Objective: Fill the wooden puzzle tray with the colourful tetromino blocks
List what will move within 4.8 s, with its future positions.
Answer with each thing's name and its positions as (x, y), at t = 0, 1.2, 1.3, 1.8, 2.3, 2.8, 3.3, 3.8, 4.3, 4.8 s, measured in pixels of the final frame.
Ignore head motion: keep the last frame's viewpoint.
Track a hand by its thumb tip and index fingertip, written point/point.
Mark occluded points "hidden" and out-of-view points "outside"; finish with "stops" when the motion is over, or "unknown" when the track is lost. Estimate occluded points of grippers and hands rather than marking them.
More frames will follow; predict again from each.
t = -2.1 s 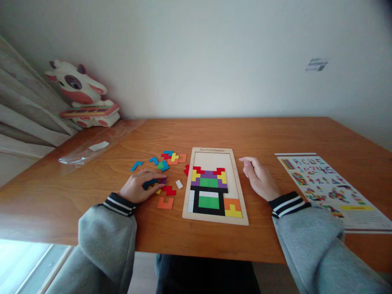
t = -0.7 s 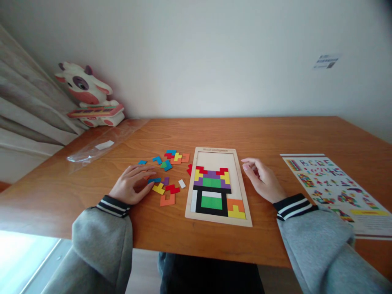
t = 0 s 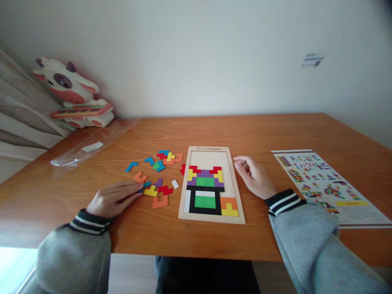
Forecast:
blue L-shaped block: (145, 185) (231, 180) (229, 187) (228, 193) stops
red Z-shaped block: (183, 170) (183, 170) (183, 170) (183, 170) (183, 170) (183, 170) (183, 170) (178, 167) (181, 166) (204, 172)
left hand: (138, 195)/(145, 188) (214, 177)/(217, 176) (215, 181)/(220, 180) (220, 194)/(225, 193) (223, 207)/(226, 202) (211, 188)/(214, 186) (182, 171)/(185, 166) (178, 169)/(185, 164) (183, 166)/(188, 162) (203, 191)/(217, 187)
right hand: (236, 165)/(234, 161) (234, 182)/(233, 182) (233, 187)/(228, 188) (238, 202)/(226, 195) (234, 211)/(229, 198) (232, 183)/(226, 179) (231, 161)/(227, 161) (232, 162)/(228, 161) (231, 163)/(227, 163) (213, 181)/(209, 179)

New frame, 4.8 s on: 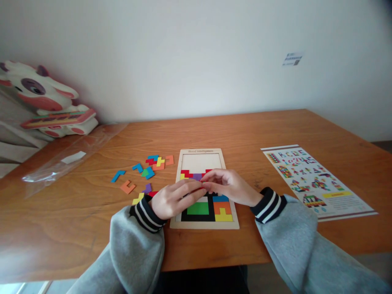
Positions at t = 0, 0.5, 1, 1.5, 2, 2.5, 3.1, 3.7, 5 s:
red Z-shaped block: (195, 177) (221, 181) (222, 187) (224, 184) (225, 185) (221, 190) stops
red T-shaped block: (151, 162) (151, 162) (151, 162) (151, 162) (151, 162) (151, 164) (151, 166) (153, 166) (219, 170)
left hand: (194, 198)/(208, 192) (198, 191)/(203, 190) (199, 194)/(203, 190) (198, 195)/(204, 192) (198, 195)/(203, 193) (165, 166)/(168, 161) (157, 166)/(154, 164) (157, 167)/(157, 163) (198, 189)/(203, 175)
right hand: (203, 187)/(201, 184) (221, 175)/(218, 172) (219, 184)/(222, 182) (219, 183)/(221, 175) (221, 189)/(221, 174) (219, 175)/(222, 173) (221, 170)/(221, 171) (220, 170)/(221, 171) (219, 169)/(218, 163)

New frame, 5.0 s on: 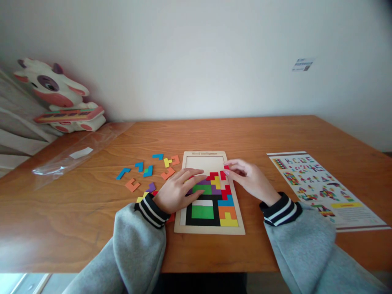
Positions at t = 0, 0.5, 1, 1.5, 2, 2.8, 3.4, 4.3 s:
red T-shaped block: (224, 173) (225, 182) (223, 187) stops
red Z-shaped block: (154, 194) (154, 194) (154, 194) (154, 194) (155, 199) (201, 178) (226, 167) (220, 174)
left hand: (203, 191)/(209, 177) (200, 189)/(205, 182) (200, 189)/(207, 182) (155, 166)/(158, 162) (162, 201)/(166, 190) (215, 197)/(226, 191) (181, 175)/(186, 174) (186, 181)/(192, 176)
right hand: (224, 172)/(223, 166) (223, 180)/(224, 177) (226, 172)/(225, 174) (227, 172)/(226, 172) (228, 173)/(226, 171) (213, 195)/(208, 187) (224, 165)/(226, 161) (218, 172)/(220, 168)

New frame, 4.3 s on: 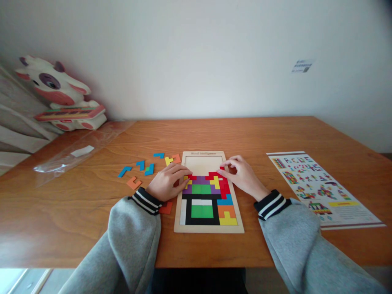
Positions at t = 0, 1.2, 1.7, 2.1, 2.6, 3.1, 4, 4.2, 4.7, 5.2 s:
left hand: (187, 179)/(193, 174) (184, 174)/(190, 171) (179, 174)/(187, 168) (159, 168)/(162, 161) (155, 182)/(150, 162) (170, 170)/(167, 151) (171, 173)/(174, 164) (171, 173)/(174, 166) (171, 178)/(171, 165) (163, 184)/(164, 166)
right hand: (218, 170)/(221, 167) (228, 165)/(221, 158) (225, 169)/(219, 163) (224, 158)/(222, 158) (221, 163)/(221, 160) (222, 160)/(221, 155) (218, 166)/(216, 162) (217, 166)/(213, 163) (219, 165)/(216, 153) (220, 164)/(223, 144)

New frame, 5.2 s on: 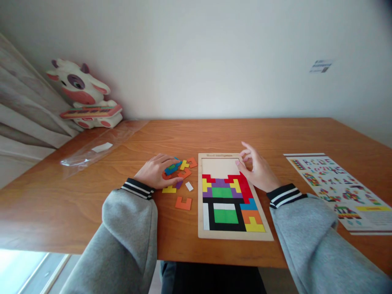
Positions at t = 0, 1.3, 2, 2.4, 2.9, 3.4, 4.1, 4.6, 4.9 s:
left hand: (181, 180)/(181, 163) (185, 209)/(191, 199) (185, 206)/(190, 196) (187, 205)/(193, 194) (181, 170)/(184, 159) (182, 169)/(187, 163) (178, 169)/(185, 162) (176, 173)/(177, 163) (176, 170)/(179, 164)
right hand: (237, 162)/(241, 143) (239, 162)/(239, 147) (239, 161)/(238, 148) stops

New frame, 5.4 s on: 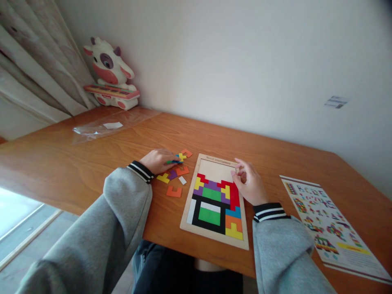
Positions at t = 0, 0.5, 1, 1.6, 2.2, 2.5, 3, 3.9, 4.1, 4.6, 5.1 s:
blue L-shaped block: (175, 162) (206, 173) (211, 176) (209, 177) stops
orange U-shaped block: (174, 193) (174, 193) hidden hidden (174, 193) (182, 186) (217, 164) (207, 172) stops
left hand: (177, 163)/(181, 162) (207, 177)/(207, 169) (208, 176)/(215, 172) (208, 183)/(211, 179) (177, 198)/(183, 190) (184, 191)/(189, 182) (218, 162)/(214, 161) (200, 167)/(203, 168) (186, 155)/(188, 154) (170, 157)/(173, 154) (168, 157)/(172, 154)
right hand: (233, 172)/(234, 160) (218, 177)/(214, 174) (217, 175)/(216, 176) (214, 179)/(213, 181) (226, 173)/(224, 170) (226, 172)/(223, 168) (215, 166)/(215, 165) (212, 173)/(210, 173) (214, 176)/(212, 172) (213, 176)/(211, 170) (217, 173)/(214, 166)

